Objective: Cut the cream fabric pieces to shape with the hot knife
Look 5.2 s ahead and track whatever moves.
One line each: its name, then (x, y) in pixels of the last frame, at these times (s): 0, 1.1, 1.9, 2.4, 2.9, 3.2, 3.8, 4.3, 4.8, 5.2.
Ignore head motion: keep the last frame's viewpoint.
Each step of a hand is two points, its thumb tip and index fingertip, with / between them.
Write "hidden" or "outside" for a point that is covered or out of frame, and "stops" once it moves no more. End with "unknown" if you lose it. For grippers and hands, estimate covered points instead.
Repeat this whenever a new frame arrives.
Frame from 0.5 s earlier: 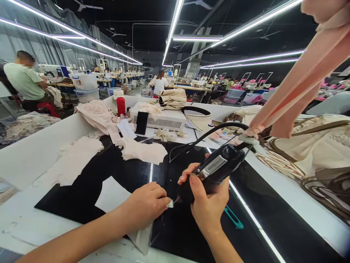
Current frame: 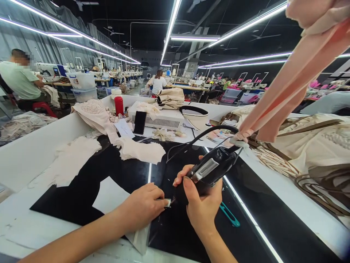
left hand: (164, 209)/(167, 208) (161, 209)/(166, 210) (162, 210)/(167, 211) (162, 210)/(167, 211) (162, 210)/(167, 211) (160, 211)/(165, 208) (158, 211)/(163, 211) (154, 210)/(161, 214) (153, 213)/(159, 218) (151, 212)/(161, 216)

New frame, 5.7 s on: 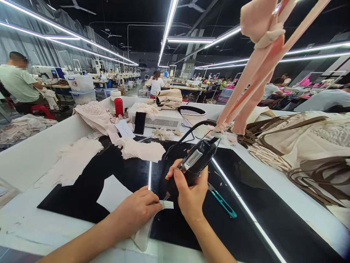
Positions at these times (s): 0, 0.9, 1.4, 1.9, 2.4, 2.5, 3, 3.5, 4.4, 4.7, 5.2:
black corded hot knife: (194, 164) (202, 165) (199, 169) (206, 170) (206, 170) (205, 169) (210, 177) (210, 180) (211, 186) (211, 188) (210, 177)
left hand: (155, 210)/(162, 214) (155, 210)/(162, 214) (154, 210)/(162, 213) (156, 210)/(162, 213) (154, 210)/(162, 213) (153, 210)/(162, 211) (142, 213)/(156, 207) (140, 214)/(155, 213) (149, 218)/(158, 213) (162, 235)/(159, 215) (163, 242)/(161, 218)
right hand: (173, 169)/(184, 165) (180, 171)/(191, 168) (177, 177)/(187, 172) (183, 175)/(193, 175) (183, 176)/(192, 176) (184, 175)/(192, 177) (182, 183)/(197, 176) (182, 184)/(198, 180) (181, 189)/(195, 184) (181, 190)/(194, 186) (182, 182)/(195, 177)

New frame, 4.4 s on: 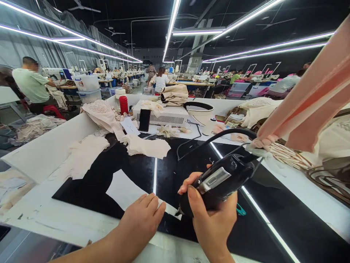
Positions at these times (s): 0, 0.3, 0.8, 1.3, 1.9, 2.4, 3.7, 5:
black corded hot knife: (218, 182) (218, 184) (217, 173) (200, 166) (194, 164) (198, 170) (192, 166) (213, 165)
cream fabric piece: (136, 199) (135, 200) (135, 200) (136, 201) (136, 201) (139, 200) (139, 200) (154, 207)
left hand: (155, 213)/(164, 208) (168, 230)/(165, 211) (169, 237)/(167, 214) (170, 238)/(167, 214) (167, 240)/(167, 216) (145, 215)/(158, 212) (152, 215)/(157, 216) (156, 210)/(154, 205)
right hand: (187, 184)/(202, 180) (187, 186)/(201, 182) (188, 178)/(201, 173) (177, 172)/(187, 170) (173, 170)/(183, 169) (172, 177)/(186, 170) (169, 173)/(180, 166) (188, 172)/(197, 170)

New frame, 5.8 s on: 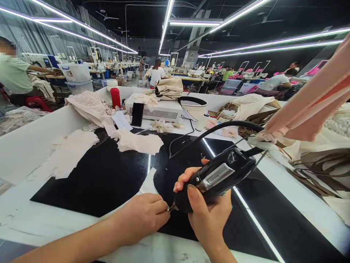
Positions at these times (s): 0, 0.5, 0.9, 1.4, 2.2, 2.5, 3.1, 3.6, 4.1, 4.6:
black corded hot knife: (217, 179) (220, 184) (220, 186) (225, 184) (211, 173) (209, 169) (207, 175) (205, 178) (204, 178) (203, 175)
cream fabric piece: (146, 205) (148, 203) (148, 204) (148, 205) (149, 205) (149, 205) (148, 218) (145, 216) stops
left hand: (165, 219)/(165, 224) (160, 216)/(166, 215) (156, 219)/(165, 217) (154, 218)/(165, 220) (154, 218)/(167, 219) (153, 219)/(166, 220) (155, 215)/(156, 217) (147, 206)/(152, 205) (147, 225)/(155, 207) (145, 233)/(156, 212)
right hand: (186, 183)/(203, 167) (187, 186)/(204, 170) (187, 189)/(203, 171) (191, 191)/(204, 172) (183, 177)/(196, 163) (182, 173)/(196, 159) (179, 180)/(192, 164) (175, 183)/(191, 167) (173, 185)/(190, 168) (174, 180)/(189, 166)

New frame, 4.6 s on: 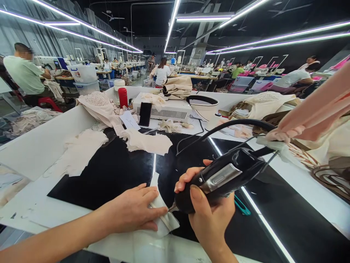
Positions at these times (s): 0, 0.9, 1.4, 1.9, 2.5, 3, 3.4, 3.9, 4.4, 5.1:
black corded hot knife: (220, 179) (204, 165) (200, 160) (201, 162) (203, 162) (194, 156) (191, 153) (221, 149) (224, 150) (224, 150)
cream fabric piece: (155, 216) (157, 216) (158, 215) (154, 215) (154, 215) (155, 215) (154, 216) (150, 213) (155, 197) (136, 171)
left hand: (155, 234)/(165, 213) (158, 235)/(167, 216) (161, 236)/(168, 215) (150, 194)/(164, 197) (144, 195)/(158, 202) (146, 196)/(160, 201) (145, 196)/(159, 202) (162, 205)/(165, 204) (162, 184)/(163, 183) (132, 167)/(129, 166)
right hand: (188, 183)/(204, 168) (178, 171)/(191, 162) (176, 166)/(187, 162) (176, 169)/(188, 162) (179, 168)/(193, 156) (173, 161)/(186, 151) (171, 158)/(182, 152) (192, 162)/(203, 153) unknown

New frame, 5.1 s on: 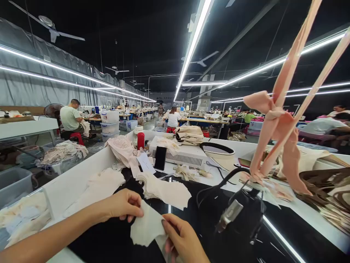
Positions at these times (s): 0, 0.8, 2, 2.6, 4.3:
cream fabric piece: (149, 226) (160, 190) (161, 189) (170, 194) (166, 190)
left hand: (145, 220)/(141, 218) (144, 192)/(151, 194) (160, 194)/(158, 184) (161, 195)/(160, 185) unknown
right hand: (158, 221)/(154, 228) (175, 198)/(168, 196) (166, 194)/(164, 196) (187, 199)/(178, 195) (149, 217)/(139, 233)

